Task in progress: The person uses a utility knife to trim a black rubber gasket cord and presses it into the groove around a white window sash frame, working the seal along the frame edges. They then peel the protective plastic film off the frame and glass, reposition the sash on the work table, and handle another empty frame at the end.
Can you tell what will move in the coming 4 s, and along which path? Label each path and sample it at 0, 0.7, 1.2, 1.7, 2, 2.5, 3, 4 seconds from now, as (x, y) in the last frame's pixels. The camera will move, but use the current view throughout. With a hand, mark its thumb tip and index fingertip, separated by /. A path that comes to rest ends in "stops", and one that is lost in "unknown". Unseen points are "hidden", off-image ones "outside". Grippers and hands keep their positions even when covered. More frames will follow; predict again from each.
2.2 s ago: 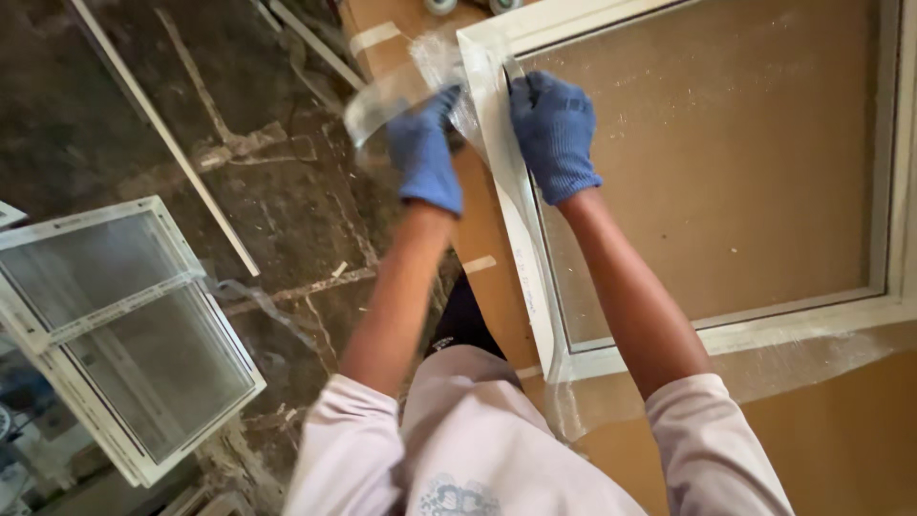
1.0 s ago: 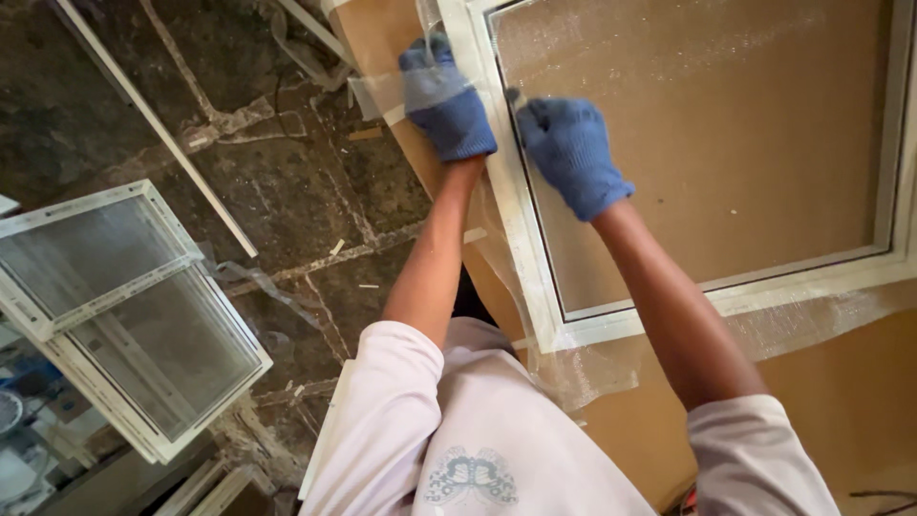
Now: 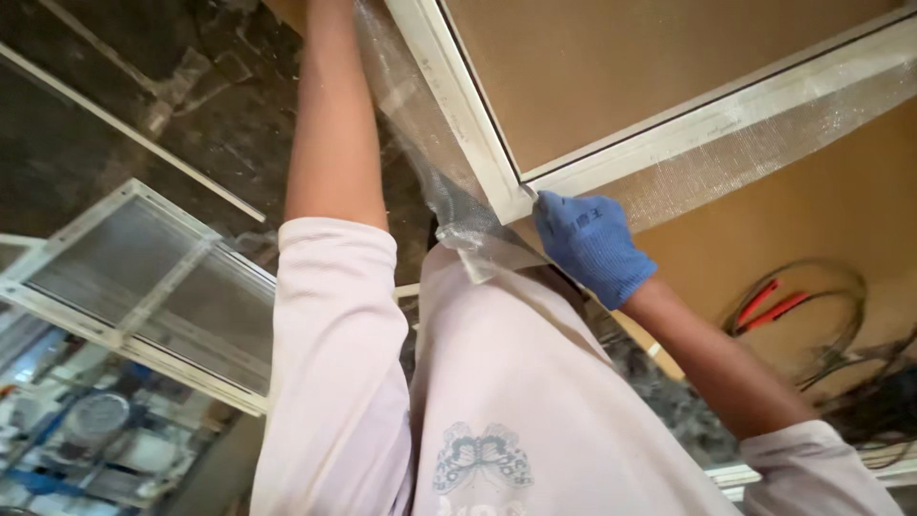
white window sash with mesh screen: (659, 22) (628, 8) outside outside outside outside (585, 102) (659, 115)
utility knife: (532, 195) (660, 183) outside outside outside outside outside outside
long translucent mesh strip: (409, 85) (391, 116) outside outside outside (278, 139) (316, 178) (316, 178)
right hand: (540, 210)/(548, 216) (664, 199)/(669, 189) outside outside outside outside outside outside

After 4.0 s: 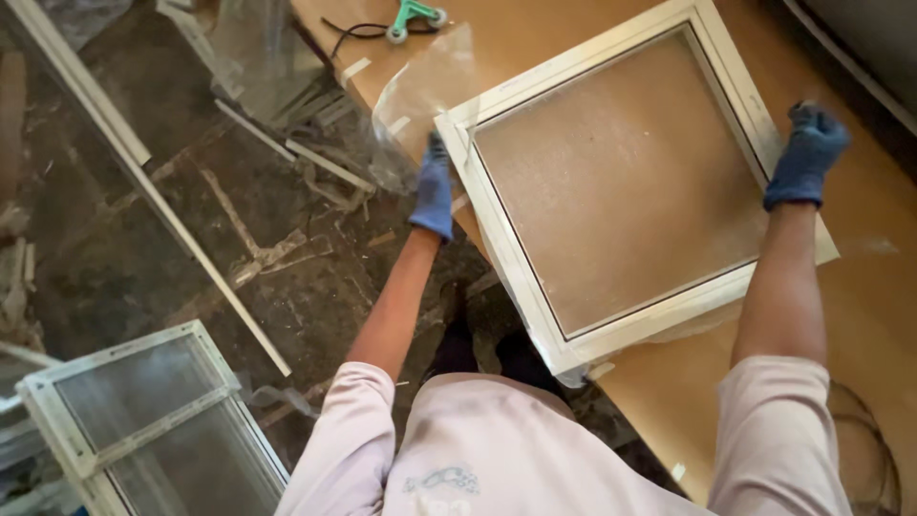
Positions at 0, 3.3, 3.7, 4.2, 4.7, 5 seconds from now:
white window sash with mesh screen: (619, 183) (643, 234) (623, 198) (600, 170) stops
utility knife: (805, 109) (631, 387) (605, 334) (595, 280) (444, 163) (444, 167)
long translucent mesh strip: (408, 107) (408, 107) (469, 241) (468, 275) (421, 180) (428, 188)
left hand: (443, 114)/(445, 108) (503, 197)/(457, 189) (436, 182)/(432, 196) (413, 186)/(354, 176) (416, 182)/(408, 168) (424, 190)/(416, 176)
right hand: (806, 58)/(788, 74) (633, 390)/(638, 390) (608, 324)/(610, 321) (593, 283)/(588, 271) (444, 161)/(448, 164) (444, 173)/(451, 179)

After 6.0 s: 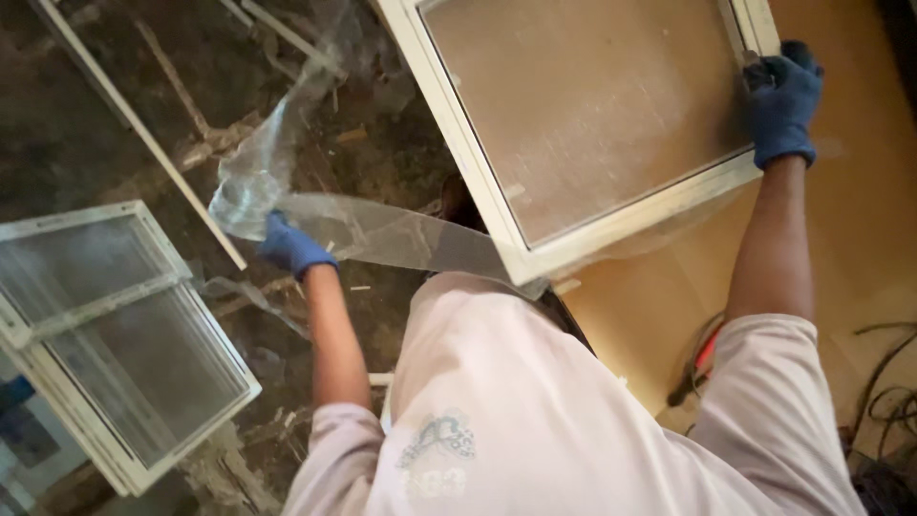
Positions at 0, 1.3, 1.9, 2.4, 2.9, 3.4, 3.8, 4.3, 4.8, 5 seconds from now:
white window sash with mesh screen: (595, 93) (584, 111) (603, 101) (613, 118) (608, 114) (607, 109) (606, 121) (607, 138) stops
utility knife: (752, 63) (423, 218) (497, 302) (596, 335) (601, 279) (601, 286) (595, 170) outside outside outside
left hand: (267, 199)/(269, 202) outside (610, 272)/(611, 269) (610, 279)/(638, 265) (638, 268)/(644, 268) (770, 79)/(776, 88) outside outside outside outside
right hand: (748, 57)/(752, 48) (424, 230)/(420, 221) (496, 307)/(497, 298) (603, 334)/(604, 330) (600, 281)/(615, 283) (607, 284)/(612, 285) (588, 170)/(601, 165) outside outside outside

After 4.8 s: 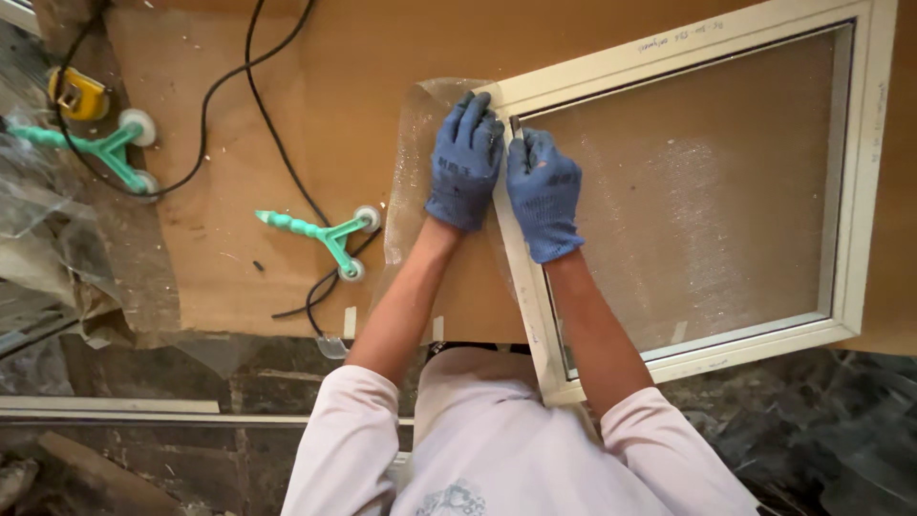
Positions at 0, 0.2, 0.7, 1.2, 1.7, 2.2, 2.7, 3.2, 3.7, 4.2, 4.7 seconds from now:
white window sash with mesh screen: (688, 193) (688, 193) (688, 193) (688, 193) (688, 193) (688, 193) (679, 233) (680, 231) (667, 232) stops
utility knife: (517, 133) (515, 138) (515, 153) (516, 139) (516, 112) (580, 161) (609, 341) (573, 293) (550, 322) (550, 328) (554, 313)
translucent mesh strip: (411, 186) (411, 186) (411, 186) (411, 186) (414, 180) (417, 153) (288, 289) (467, 212) (484, 211) (497, 212) (484, 219)
left hand: (497, 136)/(492, 117) (496, 135)/(490, 116) (491, 129)/(484, 112) (493, 120)/(487, 106) (497, 109)/(489, 96) (433, 101)/(425, 91) (379, 243)/(343, 216) (529, 278)/(485, 259) (508, 290)/(504, 290) (510, 287)/(513, 283) (478, 269)/(473, 268)
right hand: (516, 139)/(522, 142) (515, 141)/(521, 142) (511, 155)/(517, 161) (514, 141)/(521, 147) (511, 111)/(523, 117) (578, 172)/(570, 170) (606, 337)/(608, 335) (573, 305)/(589, 277) (548, 334)/(558, 317) (548, 346)/(554, 330) (555, 328)/(564, 309)

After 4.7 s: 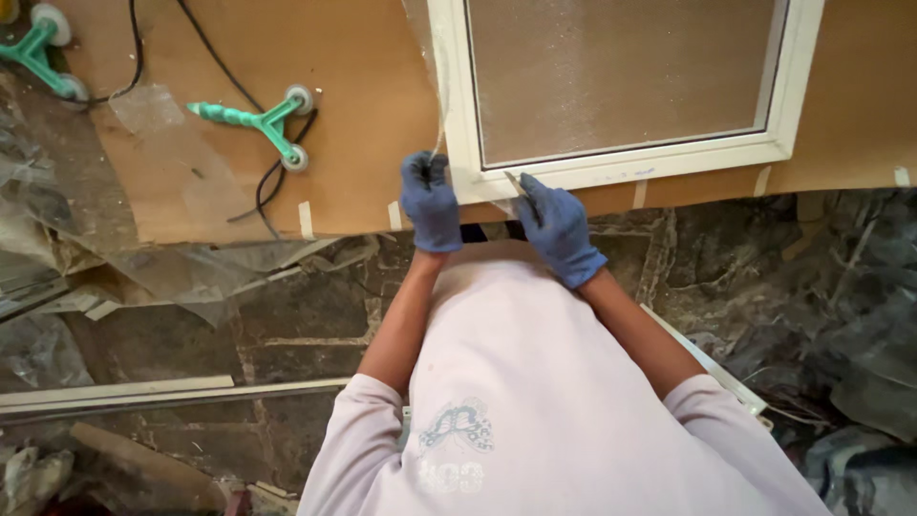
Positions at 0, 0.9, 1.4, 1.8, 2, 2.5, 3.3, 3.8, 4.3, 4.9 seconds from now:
white window sash with mesh screen: (623, 57) (623, 57) (623, 57) (623, 57) (623, 57) (623, 57) outside (638, 21) (632, 10) outside
utility knife: (516, 183) (485, 172) (479, 172) (484, 181) (516, 162) (540, 170) (845, 10) hidden hidden hidden
translucent mesh strip: (434, 100) (432, 115) (426, 110) (399, 92) (365, 186) (48, 241) hidden hidden hidden hidden
left hand: (437, 157)/(432, 157) (426, 140)/(433, 141) (418, 139)/(426, 140) (394, 128)/(397, 125) (321, 169)/(331, 160) (128, 286)/(113, 282) (425, 120)/(401, 123) (462, 196)/(482, 187) (516, 162)/(544, 96) (625, 78)/(709, 19)
right hand: (520, 201)/(525, 176) (498, 190)/(497, 171) (492, 190)/(488, 172) (498, 199)/(495, 180) (524, 175)/(526, 149) (541, 183)/(545, 152) (795, 13)/outside outside outside (794, 3)/(776, 33)

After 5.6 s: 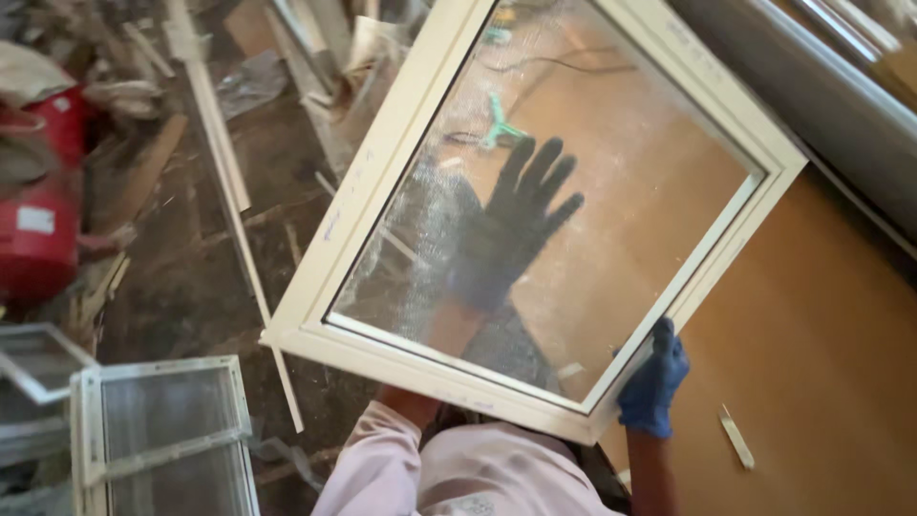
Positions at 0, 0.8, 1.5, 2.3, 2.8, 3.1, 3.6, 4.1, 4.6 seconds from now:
white window sash with mesh screen: (542, 208) outside outside (119, 405) (107, 380) (90, 396) (111, 415) (57, 509) outside
left hand: (463, 193)/(532, 139) outside outside outside outside outside outside outside outside
right hand: (666, 323)/(646, 332) (396, 474)/(406, 468) outside/(265, 504) (191, 365)/(199, 363) (165, 370)/(179, 365) (143, 395)/(156, 393) (144, 419)/(165, 411) (85, 478)/(96, 478) outside

